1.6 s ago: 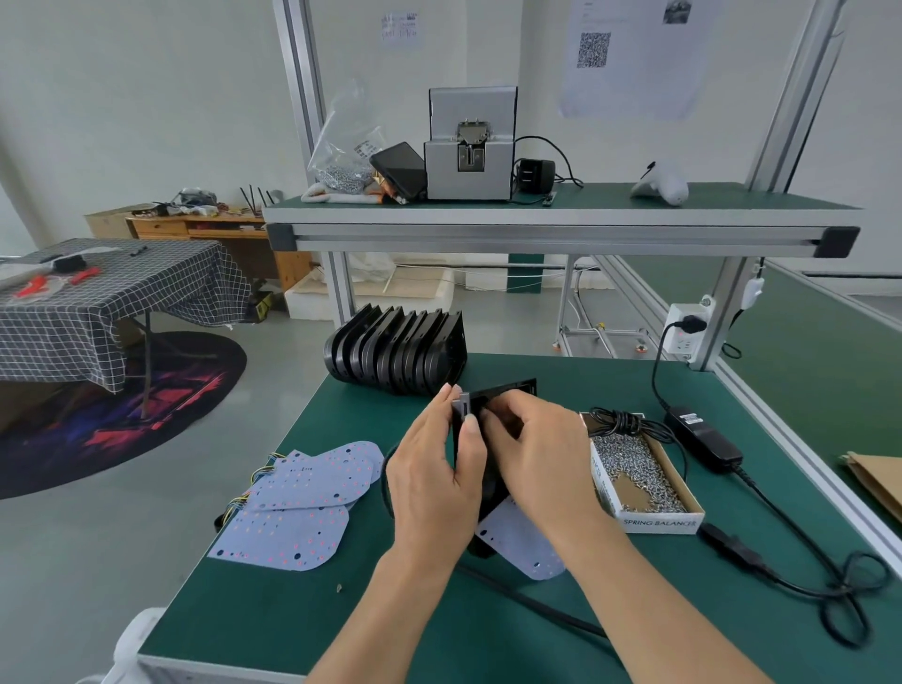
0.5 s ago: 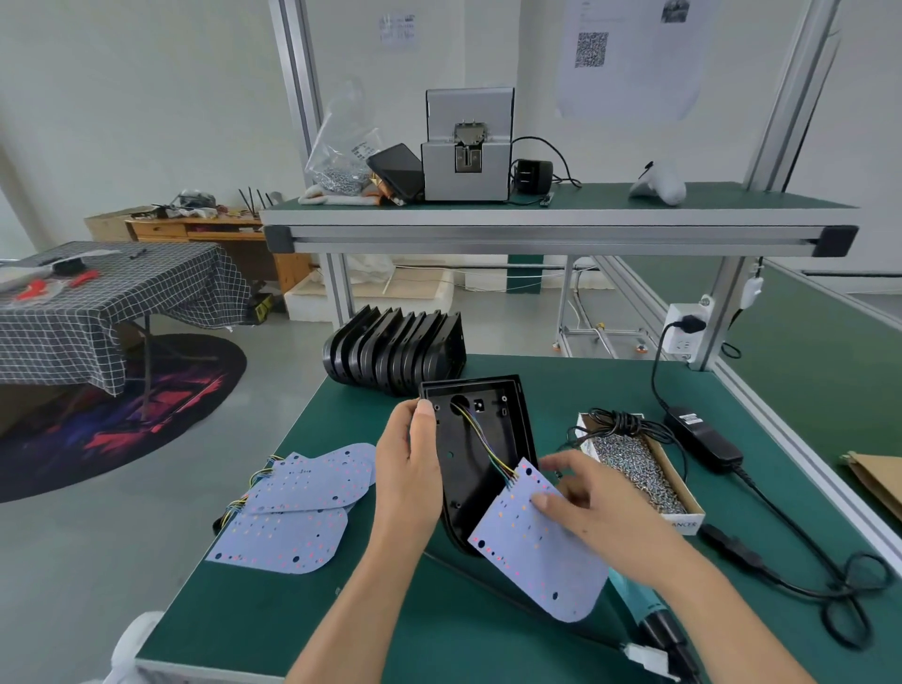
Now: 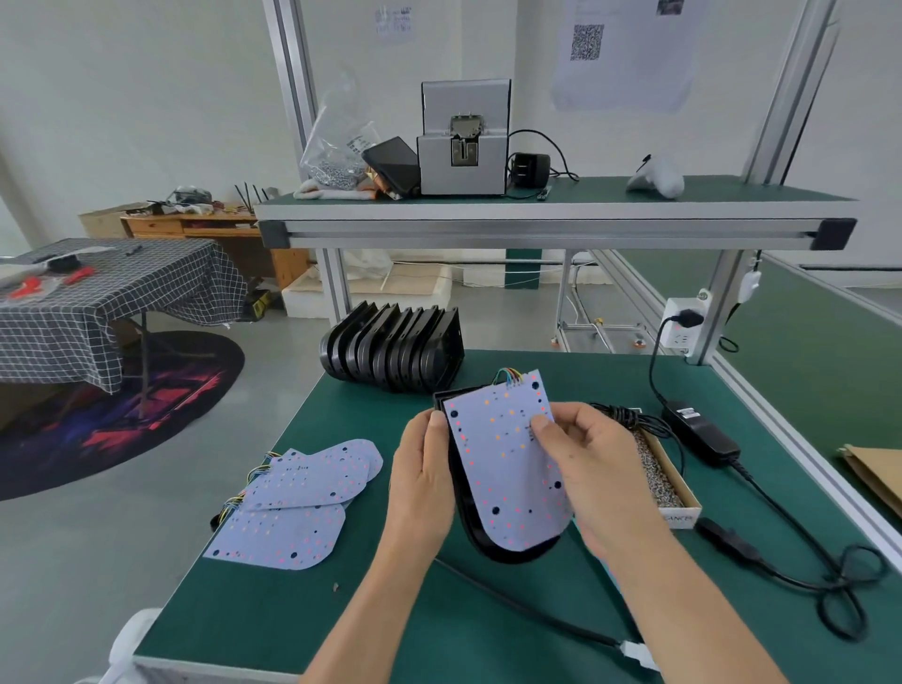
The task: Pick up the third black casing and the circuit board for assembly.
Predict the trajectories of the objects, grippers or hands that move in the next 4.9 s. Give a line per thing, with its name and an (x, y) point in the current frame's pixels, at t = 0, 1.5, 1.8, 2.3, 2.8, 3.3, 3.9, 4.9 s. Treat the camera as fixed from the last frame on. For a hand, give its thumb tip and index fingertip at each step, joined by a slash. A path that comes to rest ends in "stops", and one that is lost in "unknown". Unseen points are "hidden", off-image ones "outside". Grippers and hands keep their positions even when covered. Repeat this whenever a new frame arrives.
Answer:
black plastic casing: (496, 477) (522, 510) (534, 514) (533, 522) (528, 515) (524, 517) (529, 518) (587, 496)
white LED circuit board with cable: (507, 460) (522, 515) (532, 517) (530, 524) (525, 518) (523, 518) (527, 519) (584, 498)
left hand: (440, 411)/(460, 442) (500, 426)/(497, 441) (507, 430)/(512, 429) (510, 443)/(509, 443) (505, 437)/(504, 441) (500, 458)/(506, 438) (511, 450)/(504, 445) (515, 436)/(524, 445)
right hand: (537, 420)/(532, 419) (554, 454)/(541, 418) (566, 456)/(541, 428) (568, 458)/(552, 440) (559, 455)/(566, 401) (551, 453)/(553, 425) (544, 456)/(548, 435) (581, 436)/(557, 446)

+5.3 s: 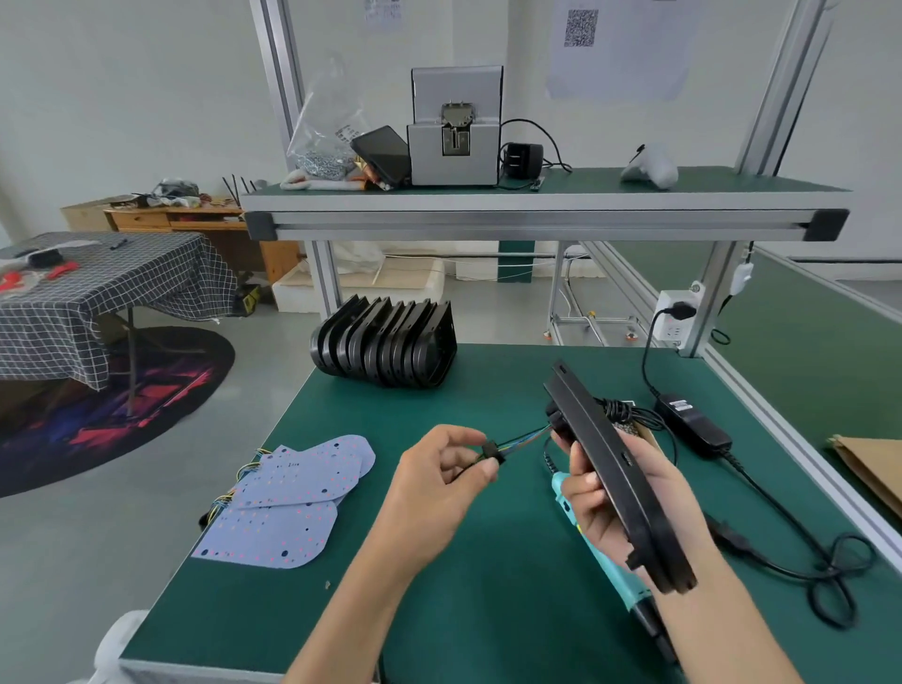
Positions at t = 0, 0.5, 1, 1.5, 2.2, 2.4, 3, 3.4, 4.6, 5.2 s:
black plastic casing: (620, 477) (584, 467) (547, 456) (554, 436) (525, 427) (523, 428) (507, 421) (514, 422) (531, 461) (509, 467)
left hand: (495, 464)/(487, 446) (498, 391)/(496, 387) (499, 406)/(511, 402) (479, 421)/(483, 416) (484, 462)/(477, 478) (481, 473)/(477, 488) (486, 485)/(477, 506) (492, 490)/(481, 514) (465, 483)/(460, 510) (479, 434)/(476, 430)

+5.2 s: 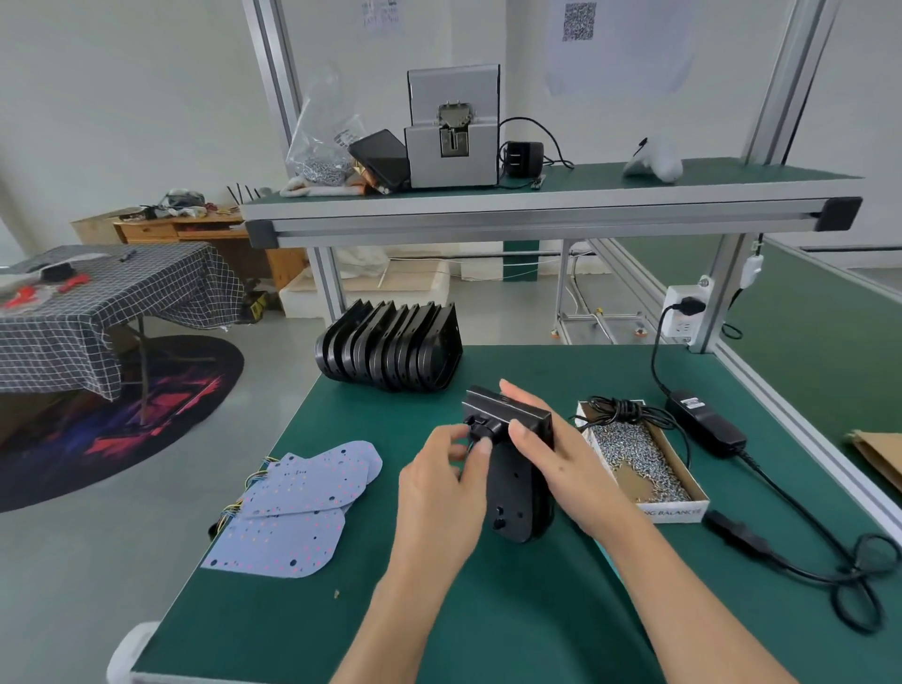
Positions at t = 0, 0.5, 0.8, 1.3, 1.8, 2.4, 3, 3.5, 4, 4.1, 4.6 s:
black plastic casing: (516, 472) (526, 478) (557, 510) (568, 521) (553, 511) (554, 509) (557, 518) (572, 535) (574, 540) (570, 544) (571, 547)
left hand: (485, 439)/(482, 435) (486, 438)/(497, 426) (499, 446)/(523, 437) (500, 452)/(517, 469) (512, 443)/(519, 430) (515, 442)/(524, 419) (531, 453)/(532, 417) (535, 468)/(546, 433) (536, 467)/(551, 442) (538, 465)/(550, 434) (543, 479)/(547, 434)
right hand: (506, 425)/(499, 389) (519, 452)/(509, 395) (539, 444)/(515, 404) (548, 443)/(513, 404) (560, 421)/(527, 380) (546, 449)/(536, 374) (549, 459)/(527, 385) (581, 442)/(545, 386) (572, 443)/(541, 395) (571, 443)/(541, 397) (574, 452)/(550, 405)

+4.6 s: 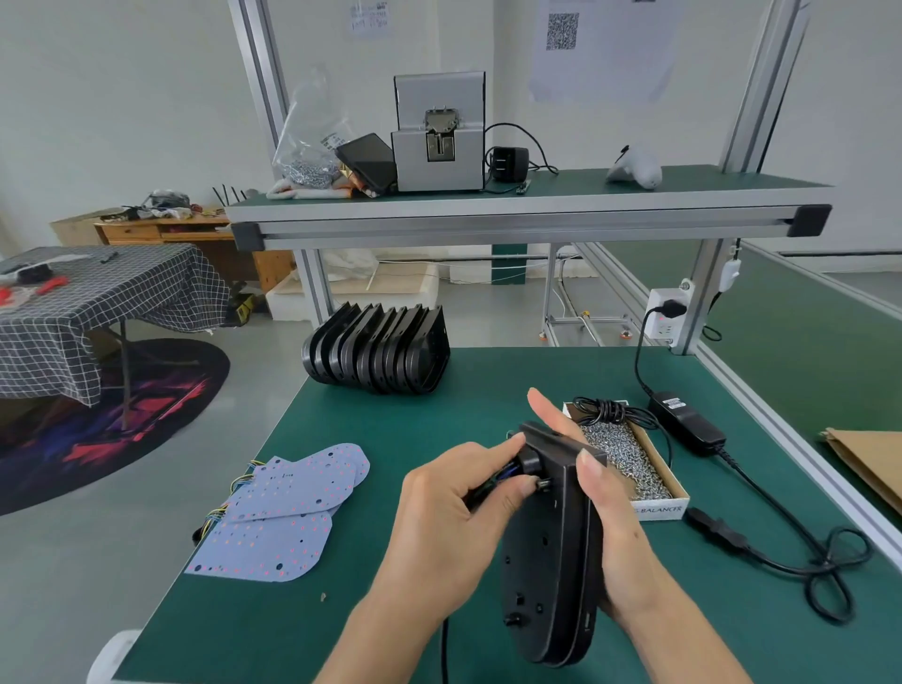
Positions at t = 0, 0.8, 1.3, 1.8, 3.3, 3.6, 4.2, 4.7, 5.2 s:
black plastic casing: (554, 543) (569, 530) (530, 490) (514, 463) (489, 492) (510, 455) (503, 513) (507, 526) (508, 532)
white LED circuit board with cable: hidden hidden hidden hidden (498, 481) (510, 457) (502, 515) (506, 526) (505, 534)
left hand: (527, 477)/(530, 433) (532, 478)/(519, 518) (485, 459)/(504, 485) (504, 503)/(512, 534) (454, 442)/(489, 450) (446, 464)/(472, 456) (476, 462)/(492, 458) (473, 443)/(458, 488) (485, 458)/(484, 492)
right hand: (557, 450)/(534, 405) (557, 461)/(531, 405) (578, 456)/(583, 415) (504, 477)/(475, 529) (458, 574)/(548, 410) (451, 516)/(587, 395) (524, 478)/(529, 501) (529, 486)/(534, 520) (528, 482)/(521, 508)

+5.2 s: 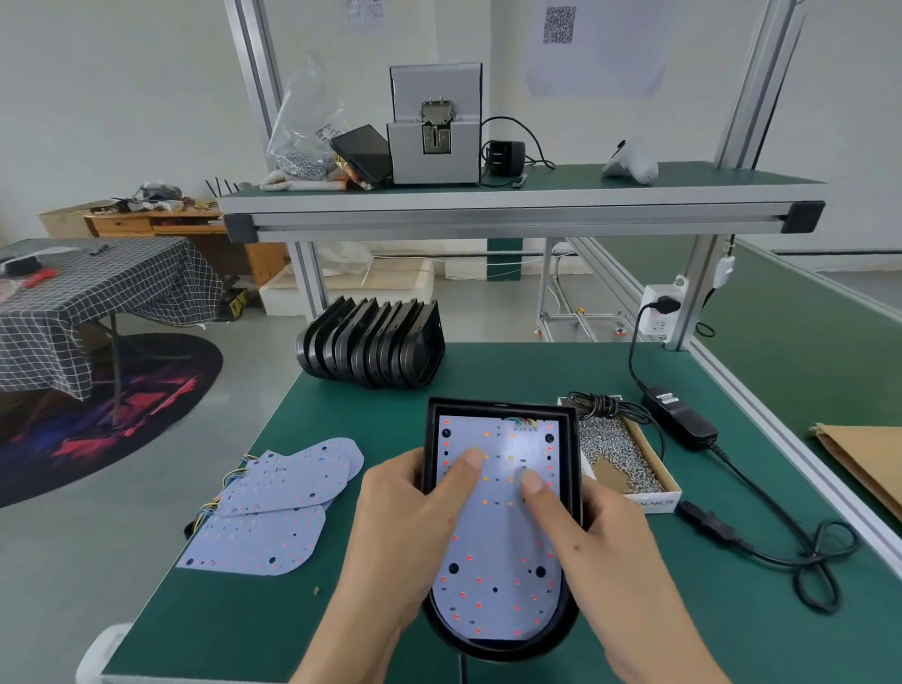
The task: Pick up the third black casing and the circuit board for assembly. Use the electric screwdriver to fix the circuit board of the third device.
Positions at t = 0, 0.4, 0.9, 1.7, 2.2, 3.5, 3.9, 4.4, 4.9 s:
black plastic casing: (502, 525) (494, 532) (487, 546) (503, 476) (509, 519) (492, 524) (498, 525) (519, 520) (519, 520)
white LED circuit board with cable: (499, 526) (490, 534) (478, 545) (499, 478) (506, 520) (491, 524) (497, 528) (528, 521) (528, 521)
teal electric screwdriver: (625, 554) (625, 554) (625, 554) (625, 554) (625, 554) (625, 554) (625, 554) (601, 504) (646, 513)
left hand: (480, 451)/(478, 485) (479, 457)/(480, 488) (469, 440)/(424, 511) (480, 487)/(488, 483) (493, 534)/(498, 519) (471, 536)/(436, 551) (476, 535)/(452, 535) (511, 451)/(504, 464) (609, 467)/(604, 467)
right hand: (523, 475)/(515, 501) (523, 476)/(518, 513) (525, 487)/(516, 510) (516, 488)/(518, 470) (522, 532)/(523, 504) (496, 541)/(529, 528) (502, 534)/(556, 507) (568, 533)/(594, 512) (570, 535)/(598, 499)

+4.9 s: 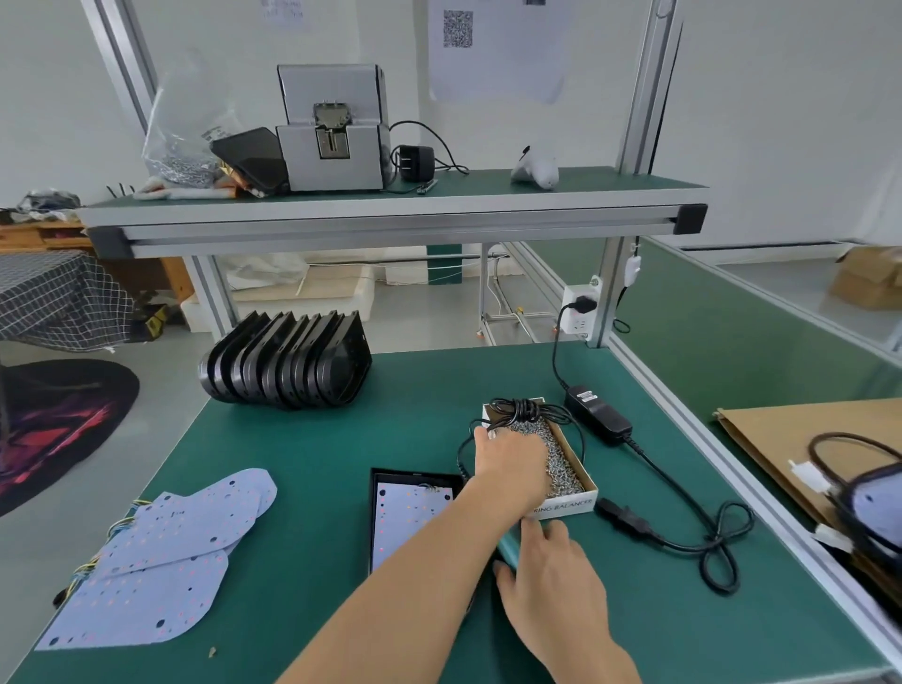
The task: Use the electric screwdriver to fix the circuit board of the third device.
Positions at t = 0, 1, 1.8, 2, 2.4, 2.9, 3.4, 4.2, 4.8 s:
black plastic casing: (414, 519) (414, 519) (414, 519) (414, 519) (414, 519) (414, 519) (414, 519) (416, 551) (416, 550)
white LED circuit board with cable: (409, 520) (409, 520) (409, 520) (409, 520) (409, 520) (409, 520) (409, 520) (408, 558) (408, 557)
teal electric screwdriver: (509, 550) (520, 520) (608, 431) (604, 433) (610, 430) (606, 433) (601, 439) (574, 480) (532, 488)
small silver screw: hidden hidden (434, 517) (434, 519) (436, 519) (435, 523) (438, 530) (435, 574) (412, 598)
left hand: (531, 472)/(524, 473) (461, 459)/(464, 460) (420, 505)/(439, 533) (425, 510)/(443, 540) (424, 506)/(442, 541) (418, 507)/(435, 553) (420, 514)/(437, 558) (407, 543)/(365, 549) (409, 559)/(387, 560)
right hand: (491, 549)/(519, 507) (511, 539)/(509, 532) (576, 392)/(568, 397) (567, 395)/(561, 404) (568, 394)/(560, 400) (561, 398)/(554, 404) (556, 406)/(546, 413) (532, 450)/(534, 464) (482, 466)/(483, 476)

